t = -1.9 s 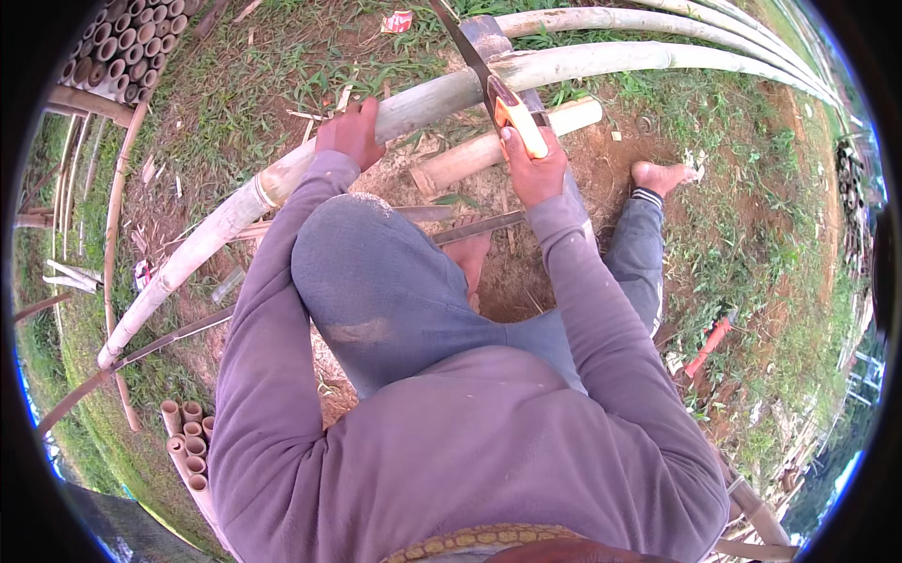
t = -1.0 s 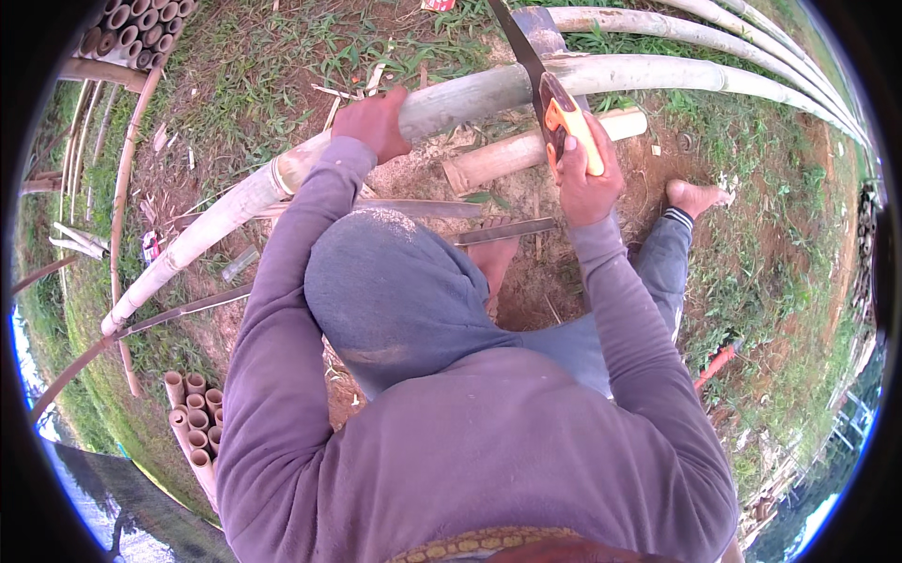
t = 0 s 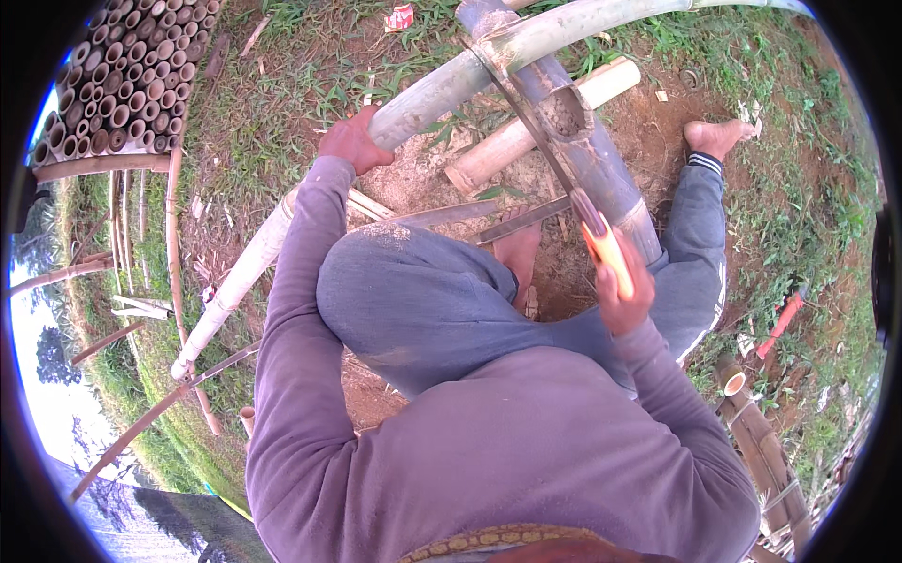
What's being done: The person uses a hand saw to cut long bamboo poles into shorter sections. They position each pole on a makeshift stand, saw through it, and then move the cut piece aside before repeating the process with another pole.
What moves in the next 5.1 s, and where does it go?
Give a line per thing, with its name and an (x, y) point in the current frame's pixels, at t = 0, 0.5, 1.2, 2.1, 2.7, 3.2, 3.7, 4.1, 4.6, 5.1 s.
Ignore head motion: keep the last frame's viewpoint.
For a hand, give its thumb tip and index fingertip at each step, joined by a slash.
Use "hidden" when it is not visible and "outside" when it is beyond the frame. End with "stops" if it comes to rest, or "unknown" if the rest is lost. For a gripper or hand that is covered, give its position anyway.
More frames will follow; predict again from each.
hand saw with orange handle: (564, 176) (579, 214) (561, 146) (491, 54) (491, 55) (490, 56) (495, 58) (535, 131) (543, 144) (552, 164)
right hand: (599, 263)/(616, 230) (608, 301)/(627, 268) (607, 242)/(619, 206) (513, 102)/(532, 101) (507, 101)/(527, 106) (515, 104)/(532, 106) (509, 97)/(530, 104) (557, 195)/(570, 184) (567, 215)/(580, 208) (578, 235)/(592, 226)

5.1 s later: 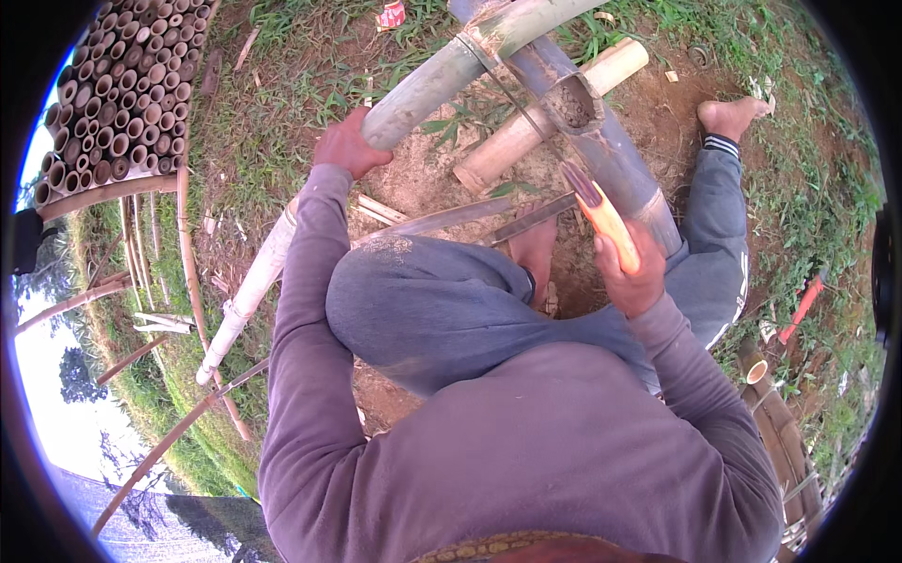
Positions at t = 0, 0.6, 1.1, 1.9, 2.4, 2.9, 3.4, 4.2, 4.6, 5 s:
hand saw with orange handle: (561, 162) (511, 82) (524, 106) (533, 125) (523, 120) (491, 75) (491, 63) (497, 81) (564, 179) (557, 181)
shorter pale bamboo section: (290, 217) (294, 213) (293, 213) (290, 219) (290, 217) (294, 225) (307, 219) (307, 204) (308, 209) (301, 208)
right hand: (592, 236)/(606, 226) (535, 131)/(552, 130) (549, 163)/(569, 158) (564, 192)/(579, 183) (552, 183)/(571, 178) (512, 120)/(533, 126) (508, 101)/(526, 78) (520, 125)/(535, 92) (602, 252)/(621, 213) (593, 242)/(610, 201)

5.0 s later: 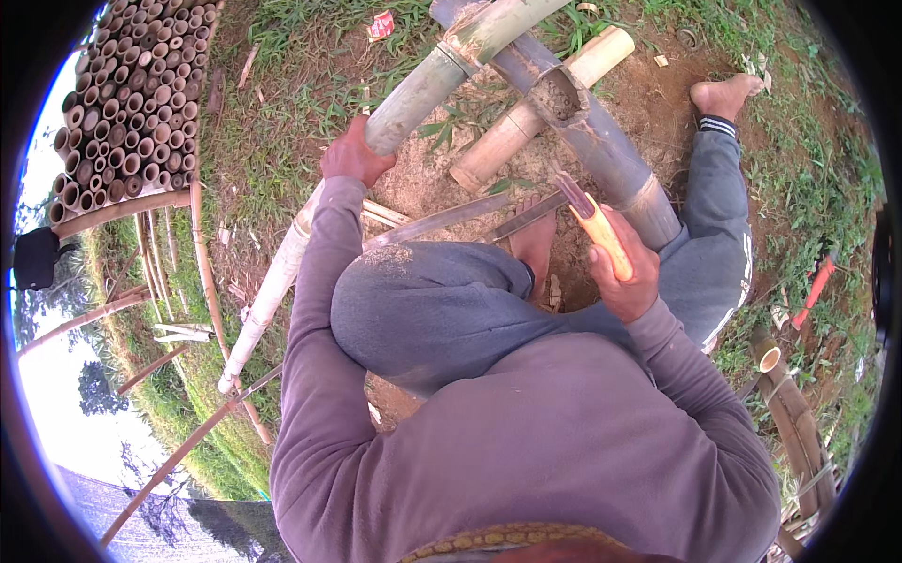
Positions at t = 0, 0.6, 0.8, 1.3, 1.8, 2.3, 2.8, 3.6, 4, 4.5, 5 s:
hand saw with orange handle: (557, 175) (510, 116) (507, 125) (545, 161) (600, 181) stops
shorter pale bamboo section: (309, 214) (315, 211) (308, 214) (321, 204) (318, 277) (314, 343) (323, 317) (323, 524) (322, 513) (317, 522) (344, 539)
left hand: (391, 155)/(366, 121) (396, 152)/(371, 117) (386, 146)/(361, 111) (389, 153)/(368, 119) (433, 198)/(409, 166) (295, 319)/(303, 300) (304, 304)/(310, 286) (310, 497)/(323, 495) (317, 422)/(281, 426) (310, 482)/(289, 490) (359, 505)/(325, 509)
right hand: (582, 231)/(596, 189) (539, 170)/(550, 134) (537, 185)/(551, 146) (592, 223)/(605, 184) (513, 112)/(527, 77) (539, 114)/(533, 110) outside (228, 367)/(245, 343) (282, 375)/(277, 350) (513, 9)/outside (610, 109)/(621, 100)

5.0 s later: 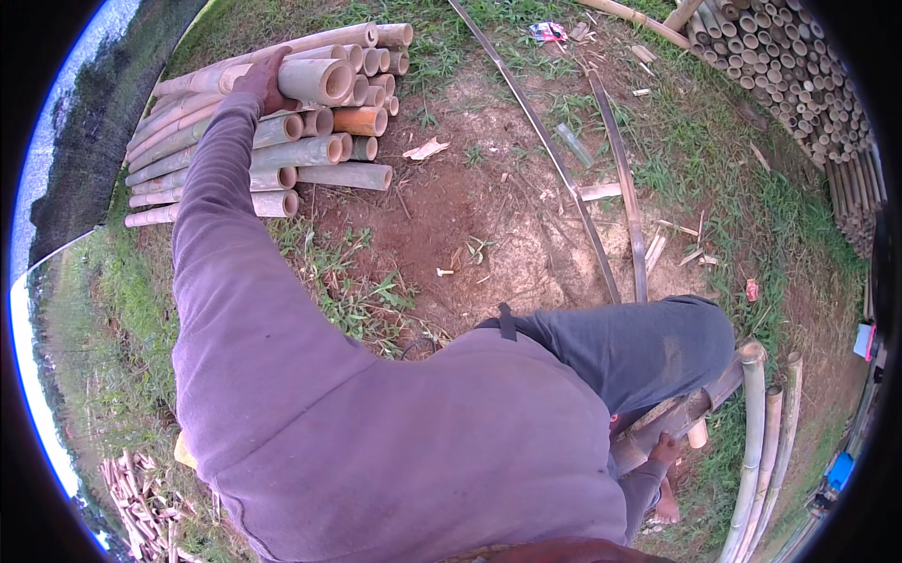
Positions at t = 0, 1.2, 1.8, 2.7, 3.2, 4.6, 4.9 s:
shorter pale bamboo section: (240, 77) (268, 70) (271, 77) (230, 83) stops
long green bamboo pole: (753, 443) (753, 443) (753, 443) (753, 443) (753, 443) (749, 410) (734, 347)
left hand: (292, 106)/(289, 49) (372, 78)/(349, 38) (409, 72)/(361, 43) (288, 82)/(280, 89) (543, 205)/(538, 187) (664, 153)/(696, 144) (668, 92)/(650, 56)
right hand: (664, 430)/(664, 436) (652, 423)/(654, 426) (641, 422)/(640, 424) (614, 478)/(615, 483) (623, 458)/(622, 465) (605, 463)/(602, 472) (614, 462)/(613, 473)

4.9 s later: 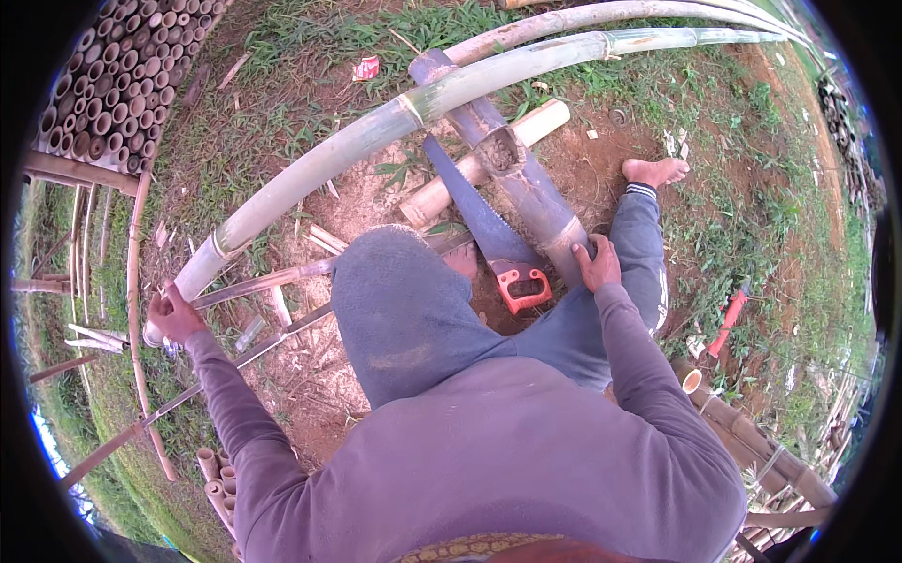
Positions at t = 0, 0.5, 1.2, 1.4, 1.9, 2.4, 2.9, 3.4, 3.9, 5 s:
long green bamboo pole: (416, 107) (372, 138) (296, 155) (277, 184) (375, 118) (402, 86) (433, 107) (308, 180) stops
thin bamboo measuring strip: (289, 331) (289, 331) (289, 331) (289, 331) (289, 331) (289, 331) (289, 331) (289, 331) (273, 321) (247, 289)
left hand: (168, 281)/(149, 299) (341, 150)/(353, 146) (176, 247)/(188, 243) (168, 269)/(177, 269) (189, 257)/(198, 271) (387, 125)/(367, 88) (323, 186)/(316, 146) (321, 282)/(290, 302) (312, 296)/(309, 297) (204, 309)/(211, 294)
right hand: (574, 247)/(592, 237) (565, 271)/(592, 228) (568, 264)/(593, 221) (570, 264)/(592, 220) (573, 269)/(598, 225) (562, 273)/(592, 229) (558, 273)/(592, 234) (569, 263)/(597, 220) (492, 238)/(487, 204) (454, 213)/(445, 188)

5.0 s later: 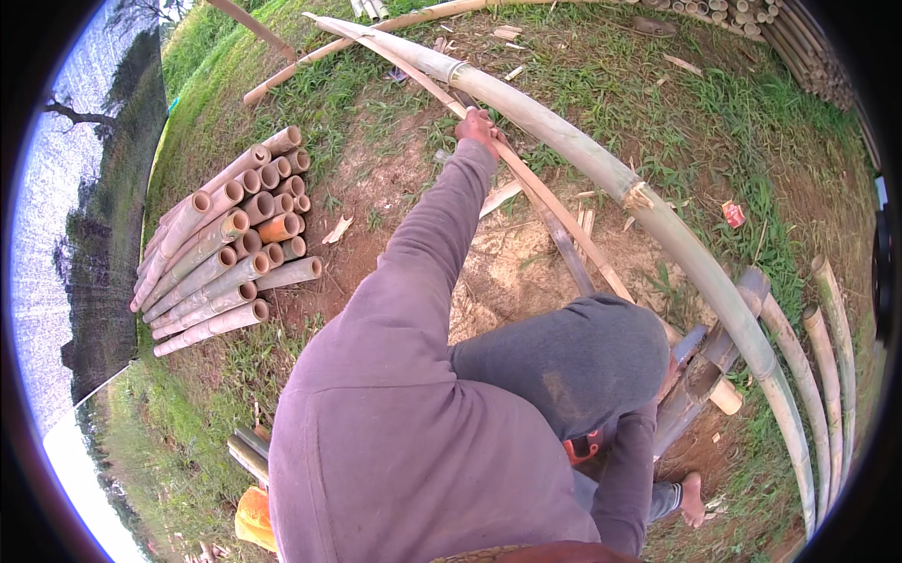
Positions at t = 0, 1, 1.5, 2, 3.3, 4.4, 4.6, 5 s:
hand saw with orange handle: (682, 352) (682, 352) (682, 352) (682, 352) (664, 434) (731, 414) (718, 410) (735, 404)
thin bamboo measuring strip: (510, 158) (536, 151) (648, 183) (644, 189) (625, 186) stops
left hand: (467, 109)/(485, 114) (461, 97)/(483, 97) (577, 144)/(568, 111) (631, 208)/(644, 196) (636, 202)/(646, 188) stops
right hand: (634, 348)/(653, 331) (661, 311)/(678, 302) (696, 282)/(713, 273) (655, 343)/(671, 336) (586, 443)/(585, 429) (635, 394)/(646, 400) (622, 401)/(632, 406) (642, 383)/(648, 390)

